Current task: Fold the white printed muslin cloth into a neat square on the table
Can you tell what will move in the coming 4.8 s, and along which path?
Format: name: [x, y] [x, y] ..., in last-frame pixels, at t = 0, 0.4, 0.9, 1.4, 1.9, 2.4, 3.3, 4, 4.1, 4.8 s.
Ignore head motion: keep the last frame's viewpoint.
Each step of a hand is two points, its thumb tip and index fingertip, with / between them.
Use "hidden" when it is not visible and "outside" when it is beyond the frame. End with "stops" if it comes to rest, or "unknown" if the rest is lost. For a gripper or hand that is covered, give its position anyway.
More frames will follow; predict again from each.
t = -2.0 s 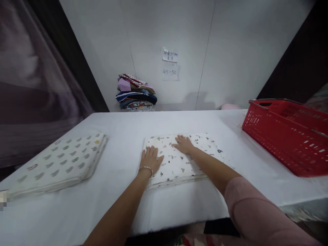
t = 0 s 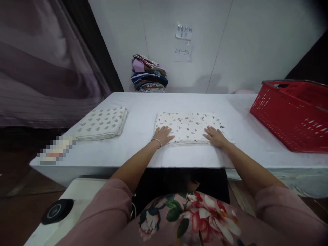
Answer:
left hand: [173, 135]/[171, 129] [176, 142]/[175, 135] [175, 146]/[175, 139] [163, 140]/[164, 137] [160, 128]/[155, 125] [158, 128]/[157, 127] [157, 129]/[157, 128] stops
right hand: [205, 135]/[204, 130] [200, 140]/[197, 134] [196, 145]/[192, 138] [183, 144]/[181, 137] [182, 146]/[180, 138] [179, 128]/[179, 124] [169, 119]/[170, 116] [161, 120]/[159, 120] stops

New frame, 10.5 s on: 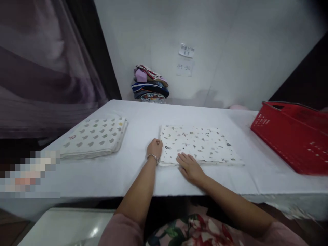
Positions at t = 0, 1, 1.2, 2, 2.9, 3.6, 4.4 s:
white printed muslin cloth: [195, 145] [196, 142] [196, 142] [197, 142] [199, 143] [202, 146] [202, 146]
left hand: [161, 142]/[160, 142] [176, 154]/[174, 148] [176, 154]/[175, 151] [176, 154]/[175, 152] [177, 155]/[176, 153] [183, 156]/[180, 150] [191, 159]/[192, 161]
right hand: [180, 167]/[175, 158] [236, 169]/[230, 163] [249, 169]/[244, 165] [243, 163]/[240, 158] [247, 164]/[242, 160] [212, 161]/[208, 155] [212, 160]/[209, 160]

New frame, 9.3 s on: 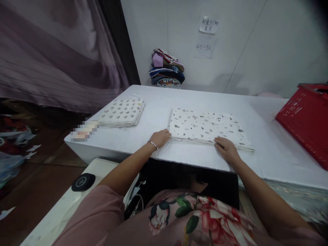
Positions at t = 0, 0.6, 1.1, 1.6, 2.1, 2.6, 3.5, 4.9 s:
white printed muslin cloth: [206, 127] [206, 127] [206, 127] [204, 126] [204, 126] [204, 126] [202, 126] [222, 125]
left hand: [169, 138]/[170, 138] [167, 138]/[168, 139] [169, 139]/[170, 137] [172, 138]/[170, 137] [186, 134]/[183, 127] [183, 130]/[179, 124] [176, 123]/[172, 123] [244, 118]/[237, 115]
right hand: [216, 144]/[213, 141] [216, 144]/[212, 141] [216, 144]/[212, 141] [215, 144]/[212, 140] [223, 147]/[218, 141] [233, 143]/[232, 139] [203, 127]/[202, 122] [250, 121]/[228, 121]

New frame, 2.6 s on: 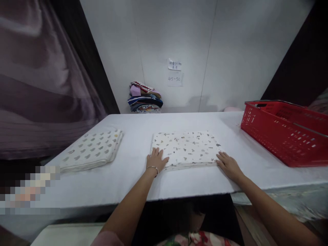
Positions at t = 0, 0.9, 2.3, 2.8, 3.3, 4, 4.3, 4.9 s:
white printed muslin cloth: [187, 149] [185, 149] [203, 144] [205, 144] [204, 145] [204, 144] [197, 143] [187, 146]
left hand: [168, 157]/[163, 150] [159, 150]/[156, 150] [218, 135]/[213, 132] [193, 151]/[192, 147] [193, 150]/[192, 147] [202, 153]/[199, 149] [187, 136]/[188, 135] [150, 136]/[159, 140]
right hand: [218, 160]/[216, 155] [187, 149]/[185, 143] [224, 136]/[207, 139] [221, 138]/[207, 141] [216, 143]/[208, 141] [217, 142]/[212, 137] [203, 134]/[201, 126] [154, 146]/[152, 140]

